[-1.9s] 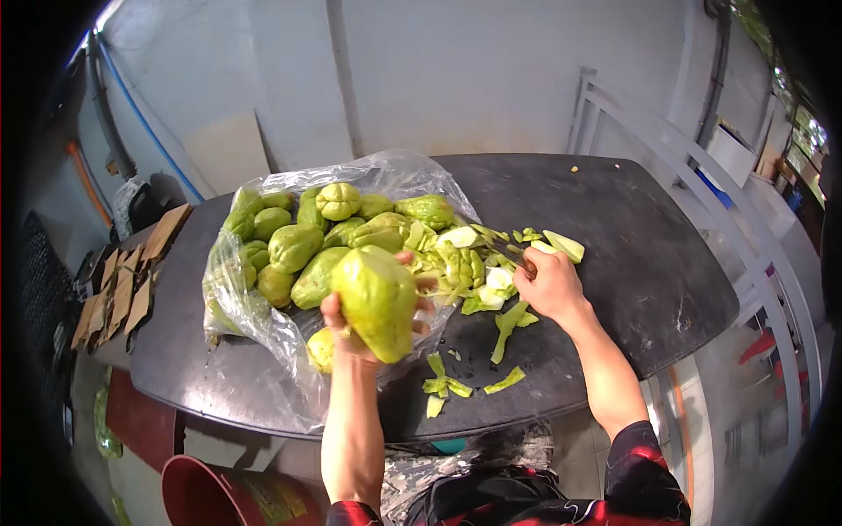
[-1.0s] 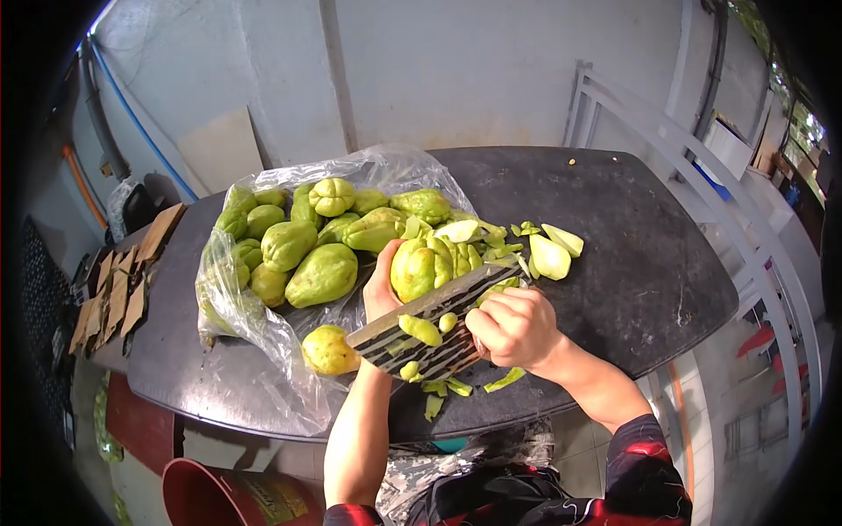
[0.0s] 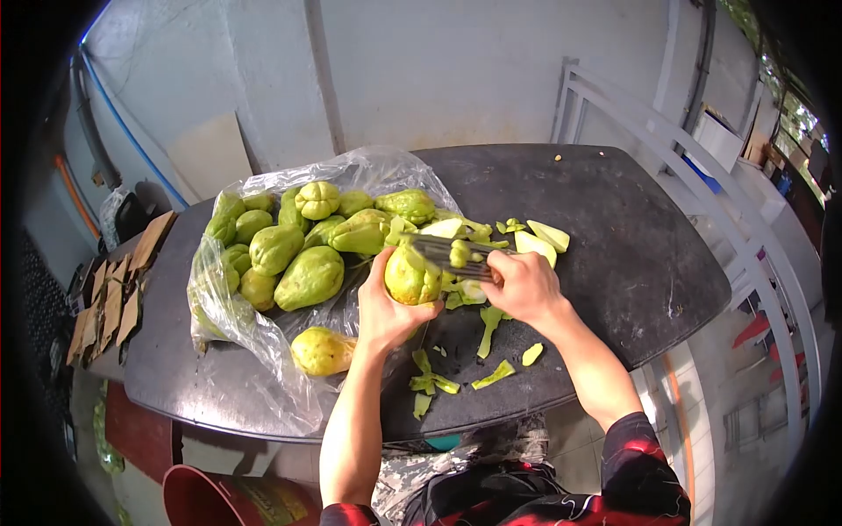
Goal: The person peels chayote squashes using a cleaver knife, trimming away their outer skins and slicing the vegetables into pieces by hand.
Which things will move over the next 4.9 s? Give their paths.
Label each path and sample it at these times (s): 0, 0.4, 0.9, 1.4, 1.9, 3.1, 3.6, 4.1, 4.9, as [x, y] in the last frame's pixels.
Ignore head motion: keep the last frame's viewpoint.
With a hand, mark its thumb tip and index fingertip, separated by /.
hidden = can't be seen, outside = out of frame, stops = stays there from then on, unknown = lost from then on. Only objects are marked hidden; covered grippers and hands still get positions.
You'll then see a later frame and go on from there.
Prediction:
large green chayote: [412, 275] [411, 277] [387, 260] [404, 283] [381, 285] [379, 282] [383, 289] [389, 289] [409, 307]
cleaver with striped dark blade: [457, 258] [462, 245] [481, 235] [447, 249] [403, 332] [420, 319] [448, 280] [442, 290] [449, 273]
left hand: [437, 302]/[400, 249] [436, 304]/[397, 245] [333, 257]/[367, 230] [365, 262]/[409, 251] [339, 273]/[394, 259] [341, 277]/[391, 261] [345, 274]/[391, 256] [354, 273]/[397, 260] [374, 281]/[425, 268]
right hand: [484, 279]/[496, 274] [488, 271]/[497, 268] [500, 253]/[507, 254] [480, 276]/[496, 276] [442, 330]/[455, 334] [456, 320]/[468, 323] [476, 291]/[487, 291] [466, 300]/[482, 299] [477, 284]/[484, 286]

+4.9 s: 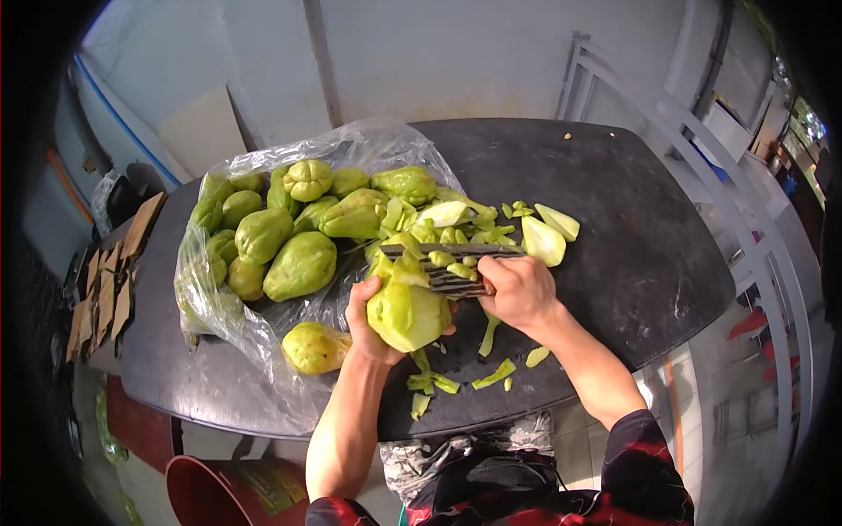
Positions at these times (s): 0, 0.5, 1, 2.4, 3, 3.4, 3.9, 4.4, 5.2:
large green chayote: [407, 308] [417, 306] [401, 303] [389, 256] [388, 260] [398, 276] [402, 278] stops
cleaver with striped dark blade: [451, 268] [470, 248] [452, 282] [426, 302] [447, 283] [458, 269] [457, 270] [453, 274] [452, 279]
left hand: [368, 280]/[425, 263] [373, 291]/[438, 270] [362, 281]/[419, 263] [351, 258]/[391, 241] [350, 258]/[392, 238] [353, 266]/[403, 238] [358, 267]/[404, 244] [362, 277]/[412, 248] [352, 280]/[401, 255]
right hand: [483, 281]/[490, 284] [499, 271]/[510, 268] [488, 291]/[497, 292] [465, 298]/[476, 302] [478, 293]/[491, 294] [487, 281]/[502, 282] [487, 284]/[500, 284] [483, 280]/[493, 276] [480, 293]/[500, 292]

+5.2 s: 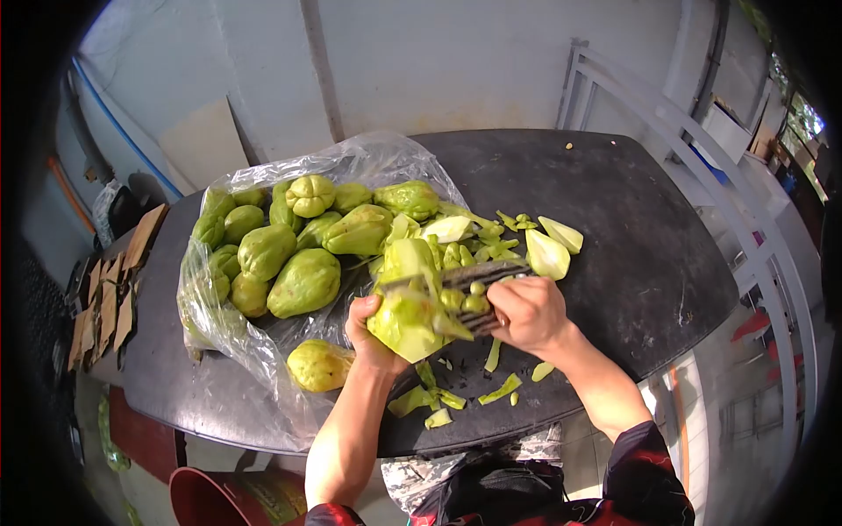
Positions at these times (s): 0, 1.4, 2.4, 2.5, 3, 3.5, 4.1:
large green chayote: [410, 302] [394, 282] [389, 283] [388, 280] [380, 288] [376, 289] [394, 305]
cleaver with striped dark blade: [458, 297] [466, 247] [424, 334] [434, 325] [466, 275] [455, 297] [457, 289]
left hand: [357, 299]/[406, 274] [348, 271]/[382, 251] [348, 281]/[389, 263] [347, 283]/[386, 265] [332, 285]/[367, 256] [323, 290]/[367, 253] [341, 304]/[392, 262]
right hand: [485, 310]/[506, 310] [496, 274]/[508, 272] [471, 332]/[482, 335] [473, 318]/[482, 324] [501, 293]/[509, 294] [482, 306]/[499, 310] [488, 303]/[506, 301]

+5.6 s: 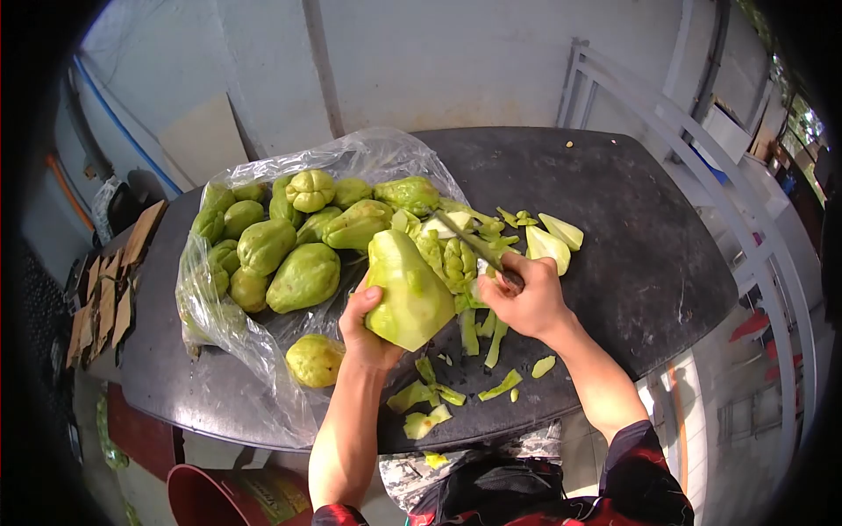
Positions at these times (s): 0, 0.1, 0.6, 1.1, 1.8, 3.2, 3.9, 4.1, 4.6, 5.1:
large green chayote: [408, 292] [415, 293] [411, 287] [390, 271] [399, 270] [391, 269] [385, 279] [389, 285] [396, 291] [399, 288]
cleaver with striped dark blade: [474, 246] [468, 237] [476, 225] [435, 324] [435, 330] [439, 317] [447, 305] [451, 294] [448, 298] [465, 247]
left hand: [367, 288]/[406, 251] [386, 294]/[408, 252] [357, 271]/[407, 250] [351, 274]/[399, 253] [370, 290]/[408, 267] [355, 283]/[400, 259] [350, 278]/[387, 253] [348, 285]/[389, 253] [358, 295]/[403, 257] [352, 287]/[406, 255]
right hand: [484, 283]/[498, 276] [465, 291]/[490, 282] [486, 255]/[501, 263] [478, 320]/[490, 326] [473, 335]/[498, 331] [481, 315]/[497, 317] [479, 309]/[494, 310] [481, 312]/[496, 308] [480, 311]/[495, 306] [494, 276]/[503, 273]

